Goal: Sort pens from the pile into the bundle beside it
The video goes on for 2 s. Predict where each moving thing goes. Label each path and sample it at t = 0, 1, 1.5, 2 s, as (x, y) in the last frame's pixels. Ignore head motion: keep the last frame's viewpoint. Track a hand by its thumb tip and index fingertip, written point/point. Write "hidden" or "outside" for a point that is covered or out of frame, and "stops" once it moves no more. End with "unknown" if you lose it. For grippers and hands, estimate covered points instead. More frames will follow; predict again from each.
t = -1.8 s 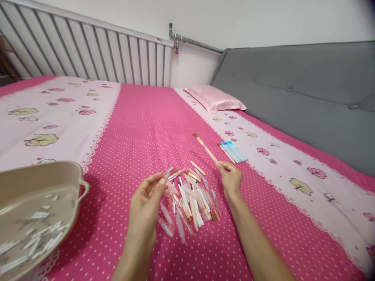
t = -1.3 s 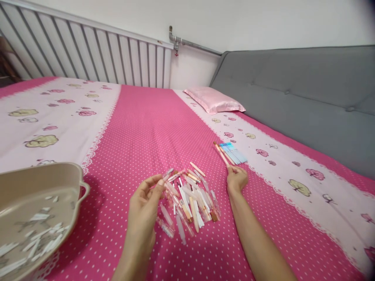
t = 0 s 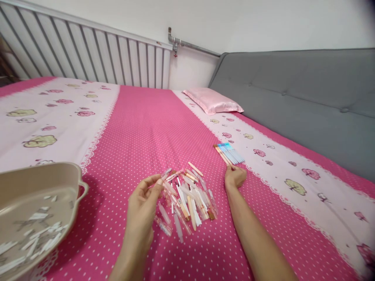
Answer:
left hand: (164, 178)/(160, 177) (160, 200)/(145, 185) outside unknown
right hand: (230, 165)/(231, 165) (238, 214)/(242, 200) unknown

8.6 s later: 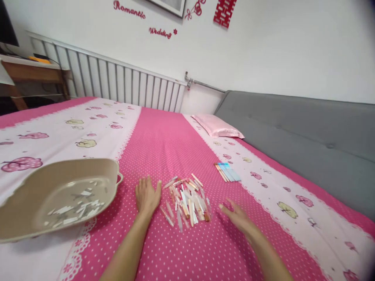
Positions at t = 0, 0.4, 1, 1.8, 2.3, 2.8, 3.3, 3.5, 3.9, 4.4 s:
pale pink pen barrel: (197, 180) (197, 180) (199, 183) (186, 180) (171, 177) (168, 177) (168, 177) (169, 177) stops
left hand: (158, 180)/(148, 176) (175, 188)/(169, 180) (181, 191)/(179, 182) (185, 183)/(184, 178) (174, 176)/(174, 176) (170, 176)/(171, 177) (171, 175)/(172, 177) (172, 176)/(172, 176) stops
right hand: (216, 198)/(222, 194) (198, 178)/(199, 174) (200, 182)/(197, 177) (187, 177)/(187, 165) (190, 179)/(186, 170) (201, 191)/(196, 191) (201, 191)/(199, 192) (200, 189)/(201, 191) (198, 195)/(199, 196) (199, 193)/(198, 195)

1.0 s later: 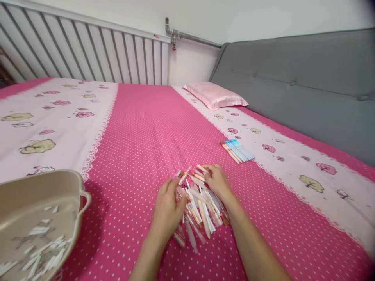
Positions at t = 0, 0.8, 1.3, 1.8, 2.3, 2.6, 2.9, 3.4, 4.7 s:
pale pink pen barrel: (204, 170) (190, 175) (167, 175) (164, 175) (165, 175) (165, 175) (167, 175) (169, 175) (186, 188)
left hand: (185, 194)/(180, 179) (190, 186)/(187, 175) (171, 179)/(171, 176) (165, 179)/(168, 178) (166, 179)/(168, 178) (168, 178)/(169, 177) (170, 179)/(171, 177) (172, 179)/(173, 178) (186, 195)/(189, 191)
right hand: (207, 172)/(201, 166) (191, 177)/(188, 159) (195, 178)/(188, 165) (211, 186)/(205, 186) (211, 185)/(209, 186) (209, 182)/(210, 183) (207, 191)/(209, 192) (209, 189)/(208, 193) (209, 167)/(205, 162)

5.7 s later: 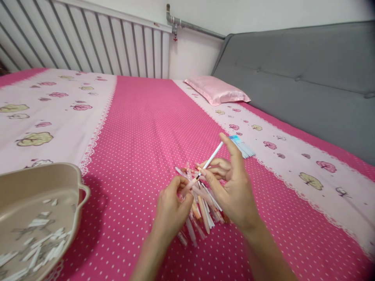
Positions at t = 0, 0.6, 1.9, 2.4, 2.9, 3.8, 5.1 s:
pale pink pen barrel: (189, 186) (191, 182) (169, 172) stops
white pen refill: (211, 159) (199, 165) (167, 157) (164, 156) (165, 156) stops
left hand: (187, 192)/(192, 188) (192, 188)/(194, 185) (173, 176)/(172, 175) stops
right hand: (208, 169)/(221, 134) (206, 171)/(200, 148) (192, 177)/(190, 176) (204, 173)/(201, 175) (210, 178)/(212, 178) (183, 198)/(177, 197) (205, 170)/(201, 168)

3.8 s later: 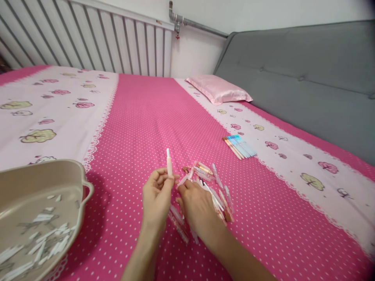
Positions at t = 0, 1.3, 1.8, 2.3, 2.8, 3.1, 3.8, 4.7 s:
pale pink pen barrel: (170, 169) (171, 169) (172, 168) (179, 172) (183, 173) (187, 178) (193, 183) (195, 180)
white pen refill: (168, 154) (170, 154) (171, 153) (181, 158) (187, 161) (194, 166) (203, 172) hidden
left hand: (175, 175)/(173, 172) (176, 175)/(174, 173) (176, 175)/(175, 173) (183, 177)/(181, 176) (185, 179)/(185, 179) (189, 184)/(190, 182) (191, 190)/(193, 189) (193, 188)/(194, 188)
right hand: (184, 196)/(179, 195) (207, 169)/(202, 167) (205, 173)/(203, 176) (208, 159)/(204, 159) (206, 164)/(202, 160) (216, 155)/(217, 156) (216, 155)/(218, 155) (206, 163)/(210, 155)

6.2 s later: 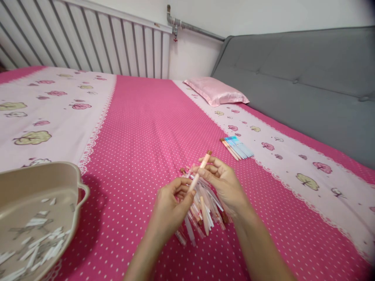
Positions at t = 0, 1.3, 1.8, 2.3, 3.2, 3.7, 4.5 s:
pale pink pen barrel: (194, 183) (197, 184) (196, 182) (195, 183) (173, 173) (175, 174) (177, 175)
peach pen cap with brown tip: (205, 161) (208, 162) (205, 160) (206, 162) (170, 153) (172, 152) (175, 154)
left hand: (196, 191)/(197, 185) (199, 192)/(201, 187) (195, 189)/(200, 183) (197, 190)/(200, 185) (182, 179)/(180, 176) (184, 181)/(181, 177) (186, 181)/(184, 175)
right hand: (198, 170)/(200, 162) (200, 172)/(202, 158) (204, 169)/(198, 152) (201, 174)/(198, 158) (192, 171)/(188, 160) (181, 183)/(178, 172) (184, 176)/(188, 177)

